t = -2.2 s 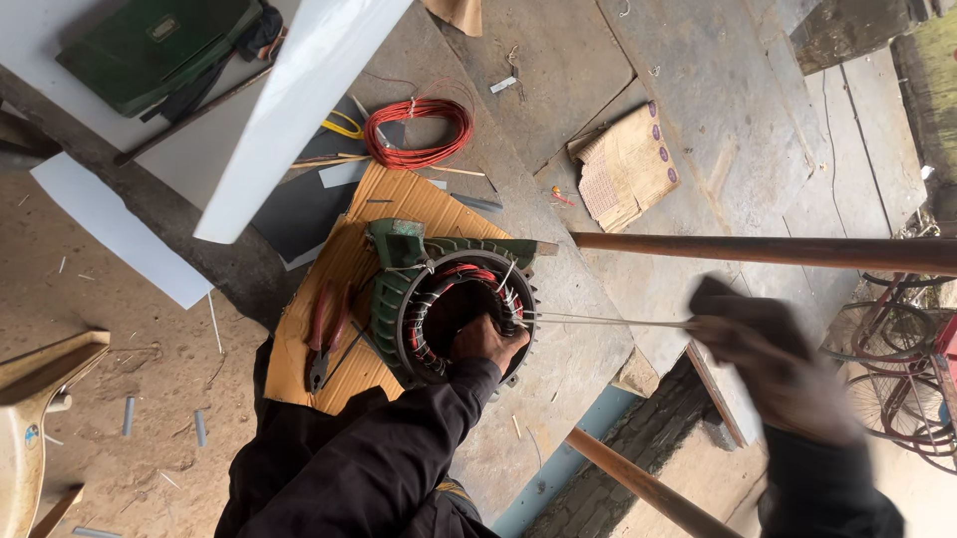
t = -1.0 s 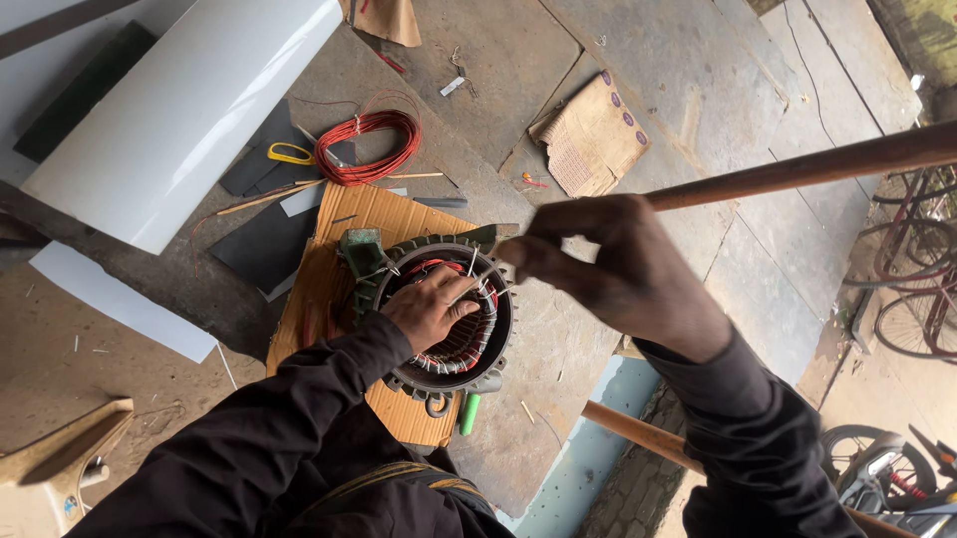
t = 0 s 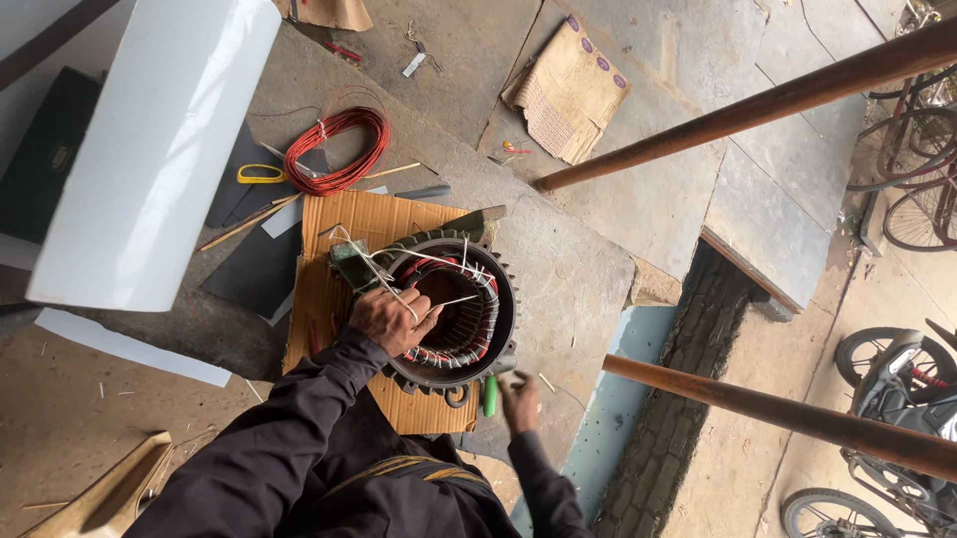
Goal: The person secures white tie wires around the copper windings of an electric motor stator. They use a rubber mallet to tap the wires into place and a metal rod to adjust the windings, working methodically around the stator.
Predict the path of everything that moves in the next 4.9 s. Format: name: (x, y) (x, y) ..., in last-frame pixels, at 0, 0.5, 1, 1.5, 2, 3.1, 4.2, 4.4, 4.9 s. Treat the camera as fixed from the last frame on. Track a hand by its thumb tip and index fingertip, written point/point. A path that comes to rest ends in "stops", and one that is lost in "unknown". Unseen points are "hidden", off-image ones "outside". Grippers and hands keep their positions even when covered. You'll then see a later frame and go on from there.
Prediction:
rubber mallet with green handle: (490, 392) (503, 383) (503, 324) (539, 328) (528, 322) (448, 344) (430, 343) (440, 317) (452, 329)
left hand: (440, 308)/(412, 315) (433, 310)/(413, 315) (438, 306)/(419, 311) (439, 306)/(420, 310) (440, 309)/(423, 308) (445, 308)/(430, 308) (436, 284)/(415, 294) stops
right hand: (499, 367)/(518, 364) (492, 378)/(491, 380) (516, 344)/(526, 330) (521, 338)/(533, 328) (535, 341)/(524, 335) (493, 358)/(497, 329) (494, 354)/(502, 333) (497, 348)/(506, 331) (505, 353)/(517, 340)

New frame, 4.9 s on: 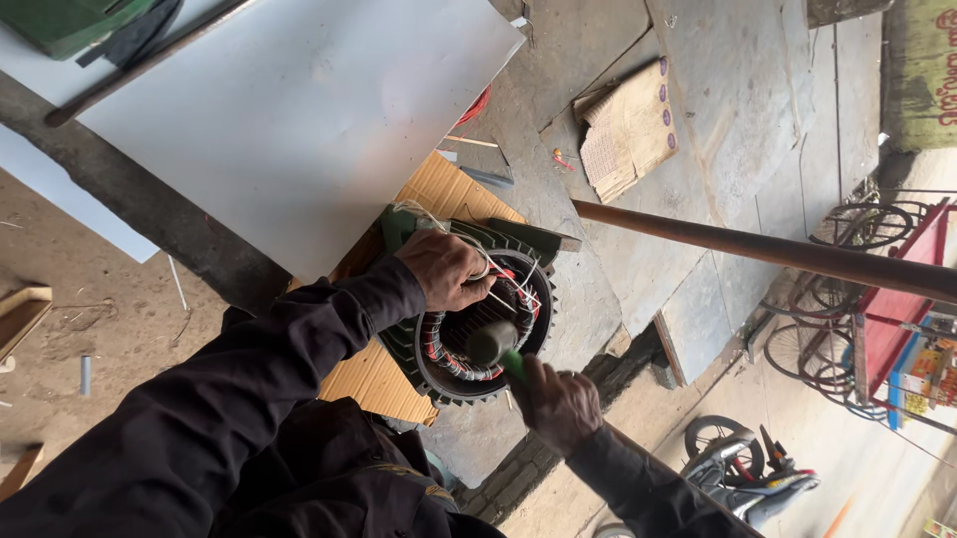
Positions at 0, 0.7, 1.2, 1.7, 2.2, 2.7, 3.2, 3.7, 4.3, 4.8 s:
rubber mallet with green handle: (498, 348) (527, 338) (535, 346) (636, 340) (550, 337) (525, 310) (557, 304) (593, 417) (589, 411) (541, 376)
white tie string: (432, 221) (438, 223) (438, 218) (448, 221) (442, 218) (443, 207) (449, 211) (454, 228) (453, 239) (454, 246)
left hand: (495, 282)/(465, 279) (493, 282)/(474, 272) (491, 281)/(472, 268) (494, 279)/(476, 264) (492, 274)/(465, 267) (494, 263)/(465, 264) (494, 263)/(469, 260) (486, 276)/(464, 264) (482, 288)/(449, 278) (481, 307)/(443, 309)
right hand: (514, 375)/(529, 366) (548, 368)/(556, 358) (543, 380)/(543, 380) (608, 383)/(597, 373) (528, 366)/(531, 369) (531, 348)/(544, 353) (555, 341)/(555, 331) (552, 400)/(559, 389) (555, 398)/(560, 380) (513, 392)/(520, 383)

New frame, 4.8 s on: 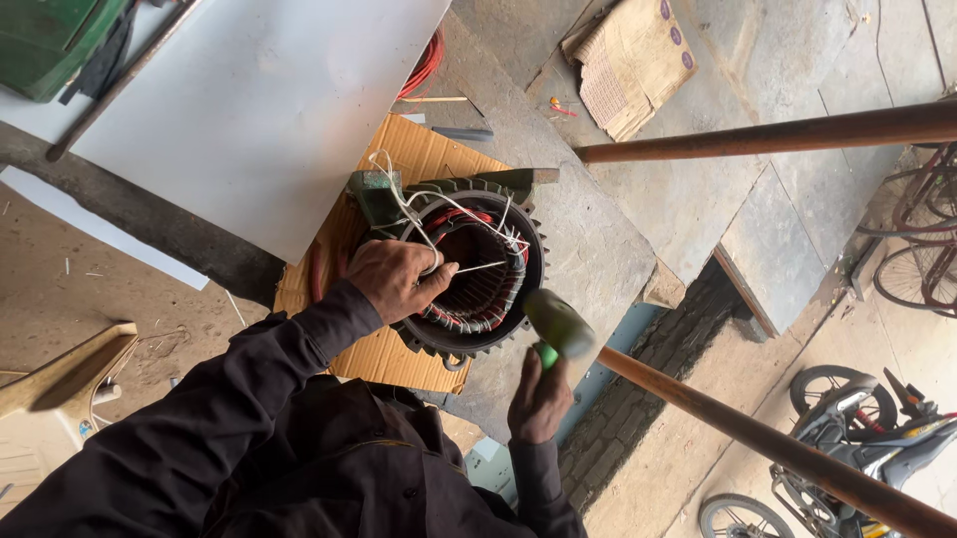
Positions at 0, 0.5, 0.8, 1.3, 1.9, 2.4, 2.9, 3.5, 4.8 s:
rubber mallet with green handle: (555, 330) (517, 331) (506, 333) (479, 350) (501, 343) (482, 350) stops
white tie string: (411, 215) (409, 219) (406, 214) (404, 210) (394, 214) (525, 238) (572, 261) (586, 239) (523, 300)
thin metal lacing rod: (478, 267) (479, 268) (477, 265) (480, 266) (467, 267) (567, 253) (665, 239) hidden (561, 355)
left hand: (453, 268)/(419, 279) (455, 261)/(423, 271) (455, 262)/(422, 271) (459, 260)/(425, 270) (441, 254)/(398, 270) (530, 225)/(503, 231) (557, 198)/(551, 166) (497, 257)/(487, 260) (509, 267)/(496, 263)
right hand: (526, 351)/(534, 341) (521, 359)/(525, 354) (507, 364)/(517, 358) (490, 379)/(492, 365) (488, 340)/(503, 341) (525, 277)/(524, 256) (661, 242)/(641, 233) (690, 209)/(672, 202) (573, 404)/(551, 415)

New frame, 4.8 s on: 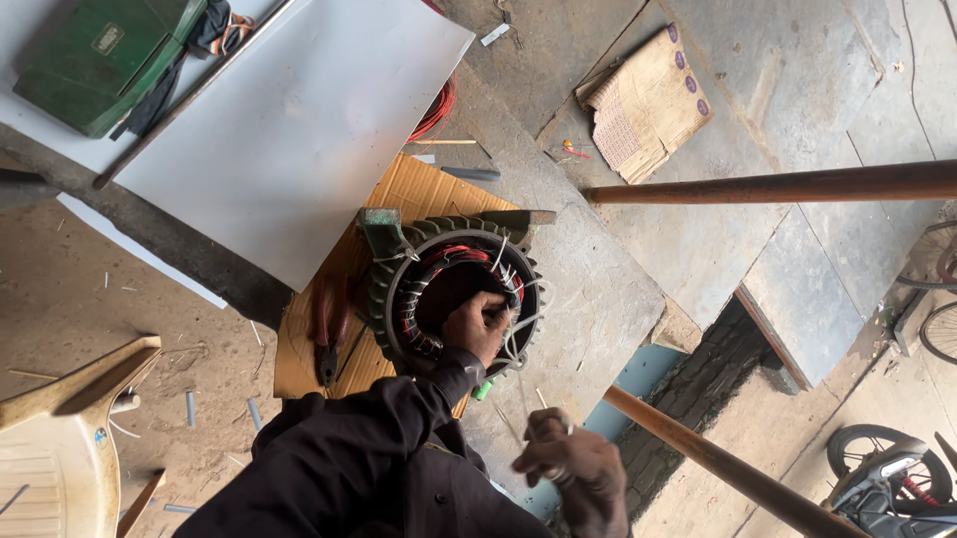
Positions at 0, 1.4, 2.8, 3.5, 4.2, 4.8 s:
white tie string: (516, 341) (548, 359) (669, 264) (684, 275) (679, 273) (677, 268)
left hand: (511, 305)/(500, 301) (507, 299)/(498, 298) (500, 302)/(492, 299) (491, 297)/(490, 294) (494, 289)/(481, 288) (515, 292)/(507, 284)
right hand: (547, 452)/(528, 461) (635, 434)/(605, 423) (940, 197)/(923, 173) (930, 257)/(936, 222) (917, 248)/(935, 214) (901, 245)/(921, 216)

